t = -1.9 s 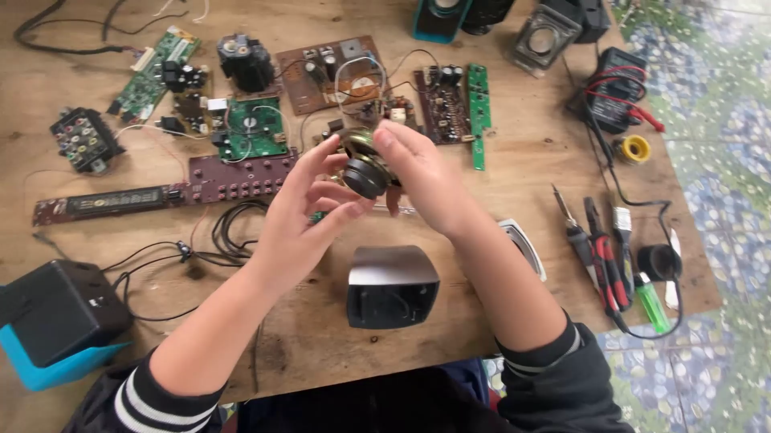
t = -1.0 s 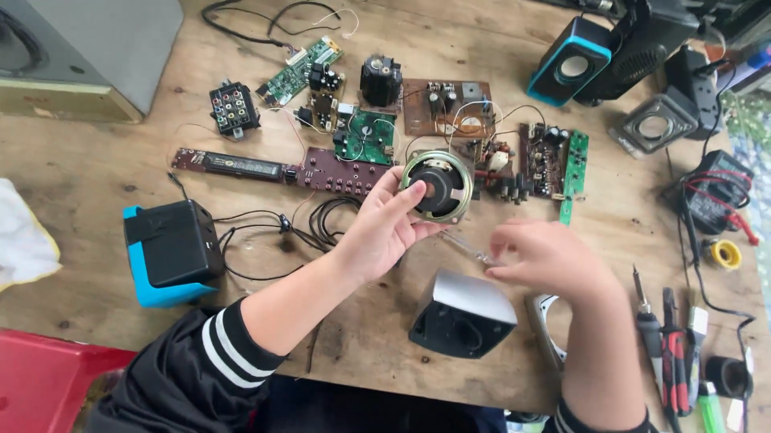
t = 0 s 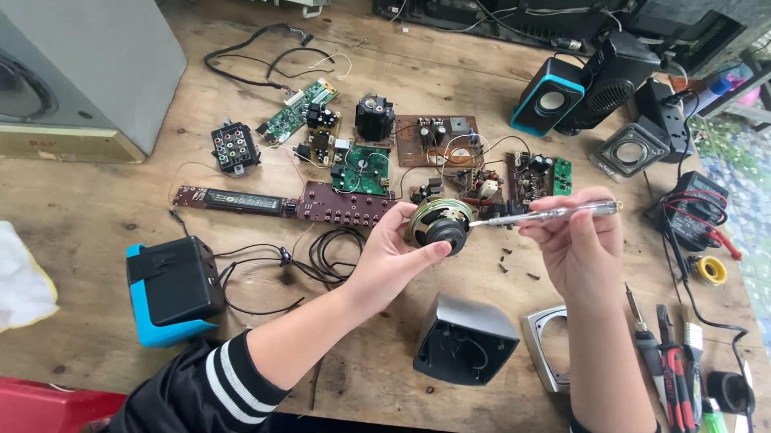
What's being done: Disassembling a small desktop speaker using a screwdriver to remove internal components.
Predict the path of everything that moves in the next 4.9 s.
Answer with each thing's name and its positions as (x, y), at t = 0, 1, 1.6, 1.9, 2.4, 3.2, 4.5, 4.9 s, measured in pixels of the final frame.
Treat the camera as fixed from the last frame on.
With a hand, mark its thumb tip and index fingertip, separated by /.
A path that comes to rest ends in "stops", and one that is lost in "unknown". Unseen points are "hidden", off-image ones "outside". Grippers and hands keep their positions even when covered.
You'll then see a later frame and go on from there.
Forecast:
round speaker driver with metal frame: (441, 227) (443, 232) (427, 215) (426, 214) (424, 216) (403, 199) (423, 223) (424, 224)
clear-handled tester screwdriver: (548, 214) (546, 227) (544, 220) (539, 220) (508, 235) (550, 234) (506, 244) (512, 246)
left hand: (447, 245)/(430, 218) (457, 257)/(435, 231) (436, 226)/(419, 211) (417, 209)/(411, 207) (411, 210)/(412, 214) (406, 203)/(392, 197) (437, 237)/(422, 212) (437, 239)/(421, 213)
right hand: (587, 213)/(574, 205) (576, 228)/(573, 220) (580, 222)/(576, 216) (573, 225)/(572, 218) (536, 246)/(534, 243) (587, 245)/(591, 241) (535, 251)/(553, 253) (543, 250)/(556, 251)

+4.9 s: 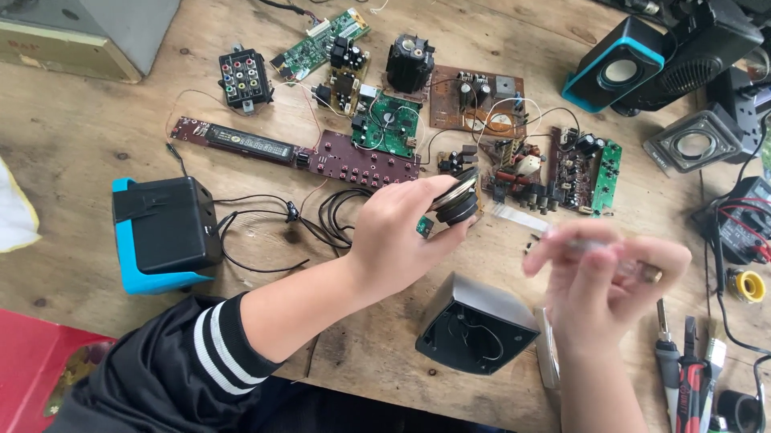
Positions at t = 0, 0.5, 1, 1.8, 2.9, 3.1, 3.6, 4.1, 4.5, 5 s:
round speaker driver with metal frame: (457, 198) (452, 183) (460, 196) (459, 195) (625, 249) (630, 243) (618, 239) (612, 237) (607, 238) (510, 247)
clear-handled tester screwdriver: (573, 244) (602, 217) (536, 245) (616, 231) (557, 215) (567, 215) (570, 214) (571, 208) (568, 207) (547, 279)
black and blue desktop speaker with loose cable: (165, 233) (165, 233) (165, 233) (165, 233) (155, 232) (126, 245) outside (100, 245) (113, 232) (118, 229)
left hand: (468, 218)/(456, 185) (450, 186)/(439, 171) (455, 181)/(455, 181) (466, 214)/(454, 184) (198, 267)/(122, 208) (165, 286)/(71, 228) (41, 294)/outside (146, 285)/(34, 257) (161, 263)/(51, 230) (479, 281)/(491, 229)
right hand: (602, 251)/(620, 255) (656, 216)/(650, 220) (600, 266)/(568, 299) (714, 267)/(648, 291) (574, 250)/(668, 284) (602, 216)/(625, 223) (596, 243)/(600, 255) (604, 236)/(592, 245) (596, 235)/(596, 254) (502, 266)/(549, 226)

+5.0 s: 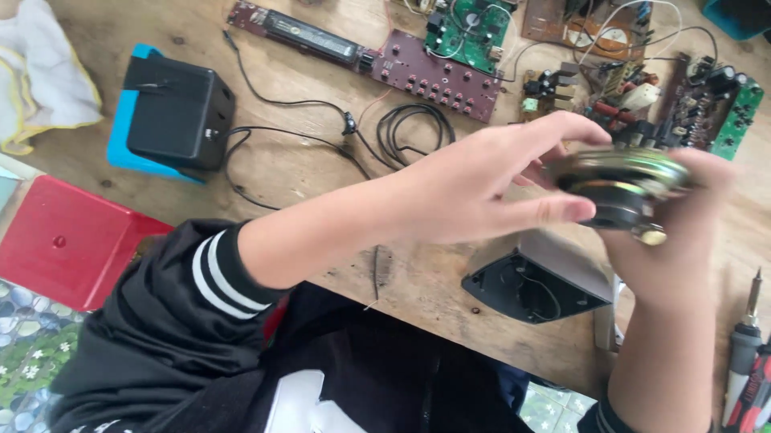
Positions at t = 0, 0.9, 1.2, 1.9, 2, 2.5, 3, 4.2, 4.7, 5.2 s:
round speaker driver with metal frame: (619, 184) (553, 177) (555, 166) (534, 156) (529, 168) (515, 189) (523, 190) (522, 186) (513, 179) (512, 171)
clear-handled tester screwdriver: (648, 231) (608, 232) (627, 223) (712, 209) (667, 203) (624, 204) (608, 207) (590, 230) (633, 233) (672, 208)
left hand: (587, 213)/(608, 154) (563, 228)/(589, 133) (560, 213)/(581, 125) (536, 131)/(568, 177) (530, 132)/(559, 199) (513, 149)/(561, 169) (518, 154)/(562, 182) (517, 153)/(539, 192) (513, 136)/(546, 177) (510, 138)/(545, 163)
right hand: (589, 211)/(672, 167) (566, 219)/(581, 168) (591, 223)/(588, 192) outside/(716, 203) outside/(685, 203) (745, 239)/(616, 221) (702, 236)/(601, 229) (686, 246)/(583, 253) (704, 218)/(612, 254) outside/(666, 223)

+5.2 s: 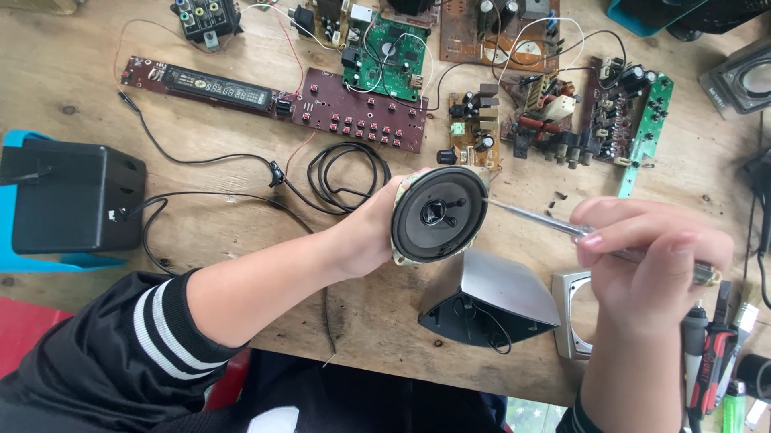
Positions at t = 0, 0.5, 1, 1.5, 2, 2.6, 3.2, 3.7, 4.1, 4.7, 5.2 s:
clear-handled tester screwdriver: (593, 237) (538, 233) (518, 270) (569, 262) (570, 229) (526, 255) (512, 279) (595, 256) (559, 242) (516, 248) (520, 256)
left hand: (429, 186)/(472, 199) (417, 181)/(473, 205) (421, 171)/(465, 209) (420, 172)/(466, 208) (444, 196)/(458, 213) (425, 186)/(481, 197) (427, 175)/(476, 188) (432, 177)/(461, 196) (420, 167)/(466, 194) (433, 177)/(472, 176) (439, 193)/(474, 178)
right hand: (684, 241)/(592, 249) (617, 258)/(533, 254) (580, 262)/(524, 293) (628, 251)/(569, 282) (638, 244)/(564, 250) (578, 286)/(524, 282) (552, 299)/(515, 308) (664, 261)/(594, 282) (613, 271)/(549, 267) (546, 265)/(513, 277) (565, 267)/(513, 286)

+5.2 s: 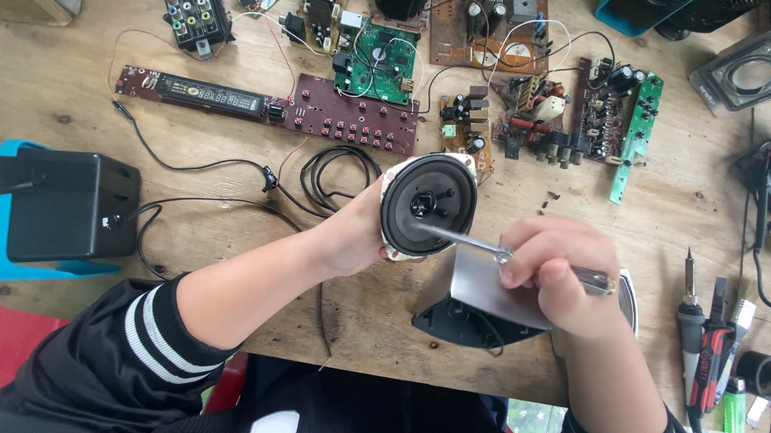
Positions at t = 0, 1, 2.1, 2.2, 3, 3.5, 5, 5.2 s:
round speaker driver with metal frame: (428, 204) (429, 222) (416, 217) (423, 216) (425, 208) (429, 188) stops
clear-handled tester screwdriver: (508, 255) (501, 262) (498, 242) (509, 250) (534, 244) (574, 219) (568, 208) (573, 218)
left hand: (428, 194)/(464, 179) (429, 204)/(457, 208) (419, 206)/(446, 193) (434, 228)/(468, 195) (427, 189)/(466, 180) (413, 166)/(463, 173) (400, 155)/(452, 163) (397, 151)/(454, 163)
right hand: (551, 264)/(504, 285) (533, 274)/(504, 297) (540, 264)/(490, 277) (568, 269)/(499, 279) (597, 239)/(534, 274) (643, 220)/(570, 244) (621, 186)/(568, 227) (634, 194)/(575, 240)

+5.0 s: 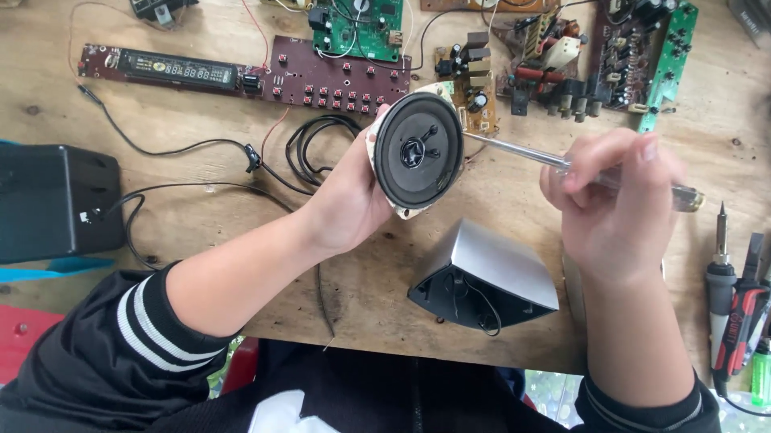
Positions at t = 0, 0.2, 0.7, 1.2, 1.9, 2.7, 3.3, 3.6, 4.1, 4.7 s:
round speaker driver with metal frame: (417, 152) (418, 153) (422, 156) (415, 159) (428, 186) (436, 214) (426, 186) (439, 196) (440, 201) (429, 185)
clear-handled tester screwdriver: (578, 168) (585, 180) (573, 196) (581, 187) (568, 183) (520, 225) (517, 241) (514, 224) (559, 198) (577, 184)
left hand: (384, 121)/(446, 124) (381, 116)/(448, 125) (396, 129)/(453, 137) (408, 143)/(460, 150) (434, 176)/(474, 175) (439, 196)/(478, 193) (419, 154)/(465, 182) (431, 168)/(467, 182) (414, 162)/(468, 177) (427, 172)/(458, 161)
right hand: (643, 139)/(579, 191) (659, 148)/(587, 206) (670, 177)/(580, 224) (667, 179)/(581, 215) (669, 190)/(569, 218) (606, 246)/(520, 260) (581, 250)/(527, 274) (585, 240)/(518, 259) (654, 218)/(562, 236) (682, 196)/(580, 221)

